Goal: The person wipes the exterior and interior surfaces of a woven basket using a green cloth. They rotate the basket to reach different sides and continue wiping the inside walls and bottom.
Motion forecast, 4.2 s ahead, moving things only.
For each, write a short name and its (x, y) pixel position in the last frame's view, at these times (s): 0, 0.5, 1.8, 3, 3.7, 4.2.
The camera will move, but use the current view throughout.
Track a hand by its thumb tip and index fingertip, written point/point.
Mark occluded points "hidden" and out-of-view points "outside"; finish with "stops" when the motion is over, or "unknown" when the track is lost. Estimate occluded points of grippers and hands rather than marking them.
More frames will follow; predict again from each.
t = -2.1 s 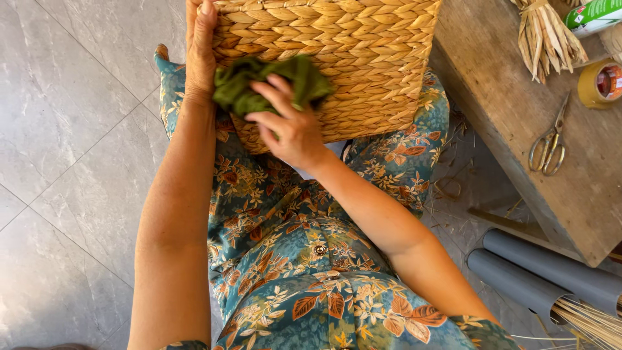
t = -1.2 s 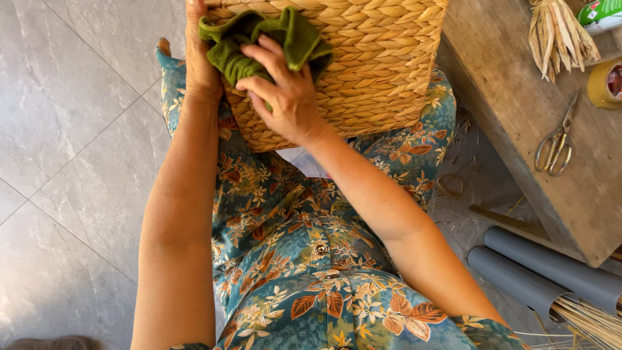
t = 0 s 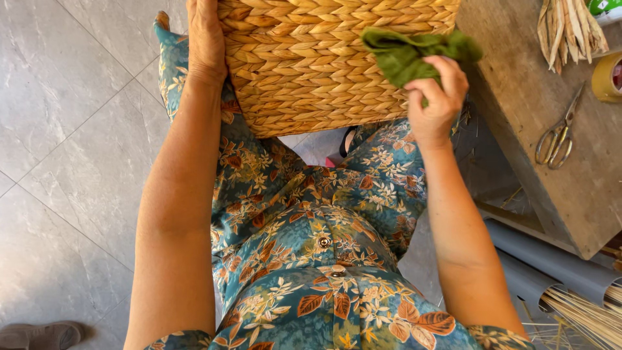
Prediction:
green cloth: (418, 56) (271, 105) (409, 106) (352, 71) (418, 27) (376, 14)
right hand: (417, 85)/(411, 87) (275, 142)/(267, 143) (399, 130)/(397, 136) (325, 96)/(321, 96) (402, 48)/(396, 37) (390, 23)/(385, 7)

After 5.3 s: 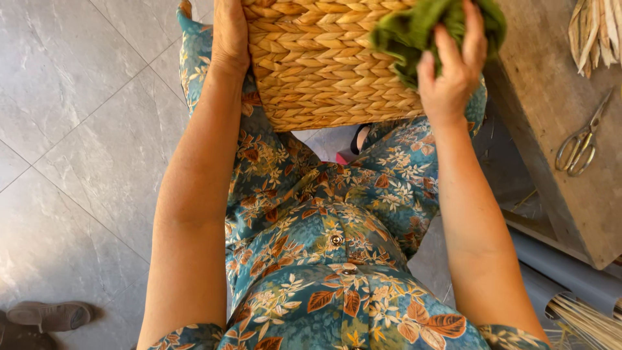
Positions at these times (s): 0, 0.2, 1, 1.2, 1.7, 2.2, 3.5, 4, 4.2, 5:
rectangular woven basket: (358, 47) (362, 44) (360, 48) (350, 48) (350, 42) (353, 38) (366, 29) (356, 61) (370, 44) (379, 21)
green cloth: (435, 35) (417, 35) (436, 81) (381, 89) (376, 85) (312, 54) (491, 80) (446, 100) (472, 94) (295, 67)
left hand: outside outside outside outside outside outside outside (268, 10)/(259, 7) (259, 2)/outside (268, 18)/(255, 2)
right hand: (431, 55)/(436, 25) (396, 65)/(397, 49) (420, 110)/(419, 91) (342, 126)/(345, 108) (366, 116)/(366, 95) (296, 86)/(287, 59) (507, 81)/(508, 51) (459, 104)/(463, 81) (483, 105)/(496, 75) (289, 84)/(287, 60)

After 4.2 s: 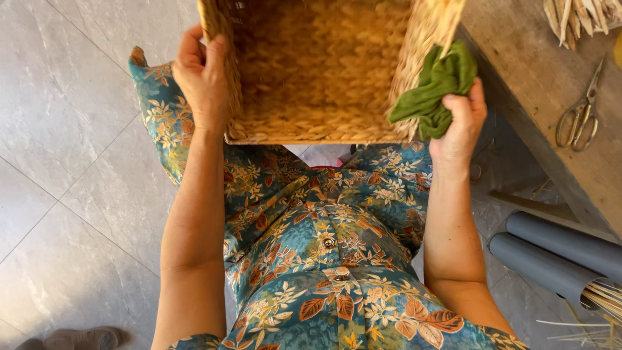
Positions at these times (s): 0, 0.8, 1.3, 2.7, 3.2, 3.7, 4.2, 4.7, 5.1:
rectangular woven basket: (326, 58) (329, 36) (324, 31) (332, 40) stops
green cloth: (435, 89) (266, 89) (338, 79) (302, 86) (284, 96) (355, 84) (277, 96) (325, 88) (297, 91)
left hand: (216, 38)/(213, 31) (226, 51)/(212, 39) (223, 45)/(211, 34) (227, 50)/(215, 39) (226, 49)/(215, 38) (229, 51)/(218, 38) (223, 47)/(211, 36) stops
right hand: (448, 98)/(455, 68) (263, 106)/(257, 84) (345, 88)/(345, 74) (310, 98)/(315, 88) (272, 106)/(278, 96) (356, 91)/(366, 82) (267, 115)/(268, 96) (312, 103)/(318, 89) (302, 99)/(309, 77)

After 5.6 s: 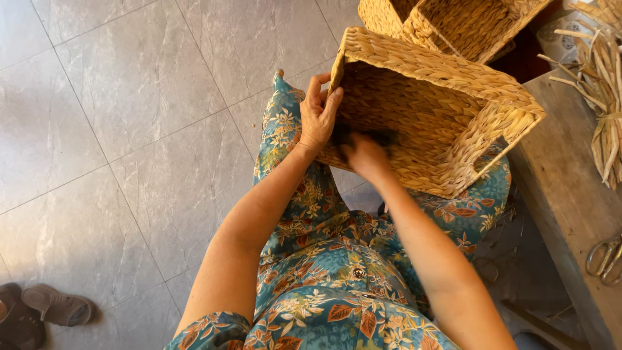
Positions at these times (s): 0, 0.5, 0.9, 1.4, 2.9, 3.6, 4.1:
green cloth: (360, 139) (422, 153) (358, 139) (418, 157) (376, 144) (424, 151) (423, 154)
left hand: (340, 90)/(334, 78) (344, 91)/(338, 78) (341, 91)/(335, 80) (343, 91)/(337, 80) (344, 92)/(339, 82) (340, 136)/(323, 104) (332, 129)/(332, 116)
right hand: (342, 147)/(349, 139) (415, 162)/(426, 158) (326, 157)/(335, 144) (402, 169)/(411, 163) (379, 158)/(386, 148) (425, 156)/(432, 154) (427, 159)/(434, 155)

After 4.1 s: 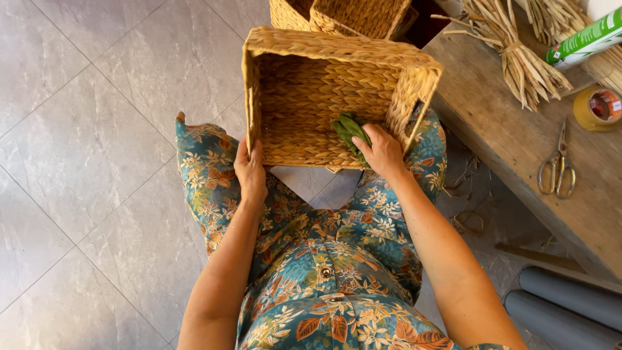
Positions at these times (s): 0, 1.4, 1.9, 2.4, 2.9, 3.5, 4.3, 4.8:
rectangular woven basket: (336, 97) (312, 60) (320, 62) (321, 60) (321, 66) (319, 57) stops
green cloth: (351, 132) (297, 131) (312, 124) (316, 122) (329, 126) (332, 125) (326, 127) (330, 120)
left hand: (259, 140)/(255, 128) (263, 85)/(236, 61) (271, 105)/(241, 67) (274, 104)/(249, 71) (276, 102)/(250, 71) (271, 102)/(245, 70) (270, 101)/(243, 70) (274, 103)/(249, 72)
right hand: (355, 136)/(362, 129) (302, 137)/(301, 126) (277, 137)/(279, 126) (299, 141)/(300, 129) (332, 133)/(335, 123) (331, 135)/(337, 124) (323, 137)/(332, 122) (328, 128)/(329, 114)

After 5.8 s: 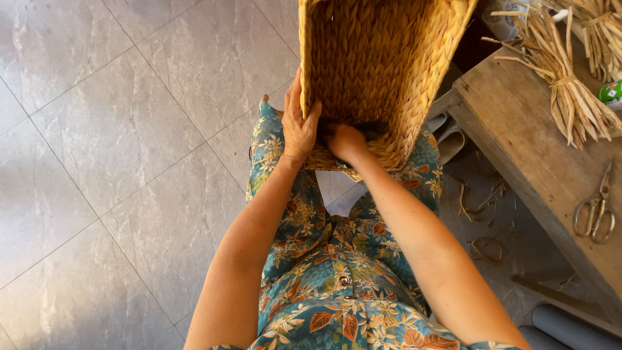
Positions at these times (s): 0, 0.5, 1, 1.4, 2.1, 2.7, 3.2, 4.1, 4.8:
rectangular woven basket: (374, 70) (380, 76) (377, 66) (380, 67) (369, 98) (366, 100) (389, 87) (369, 98) (376, 94)
green cloth: (350, 130) (364, 134) (357, 134) (343, 135) (346, 134) (375, 148) (452, 144) (382, 161) (381, 138)
left hand: (317, 103)/(300, 70) (321, 104)/(304, 71) (315, 103)/(296, 68) (317, 103)/(298, 69) (322, 105)/(304, 74) (320, 105)/(298, 74) (348, 57)/(353, 44) (303, 113)/(263, 74) (281, 118)/(272, 80)
right hand: (324, 137)/(325, 129) (358, 139)/(360, 129) (357, 136)/(358, 127) (318, 145)/(317, 130) (313, 149)/(317, 131) (381, 135)/(381, 132) (468, 139)/(466, 133) (383, 146)/(391, 142) (380, 137)/(383, 124)

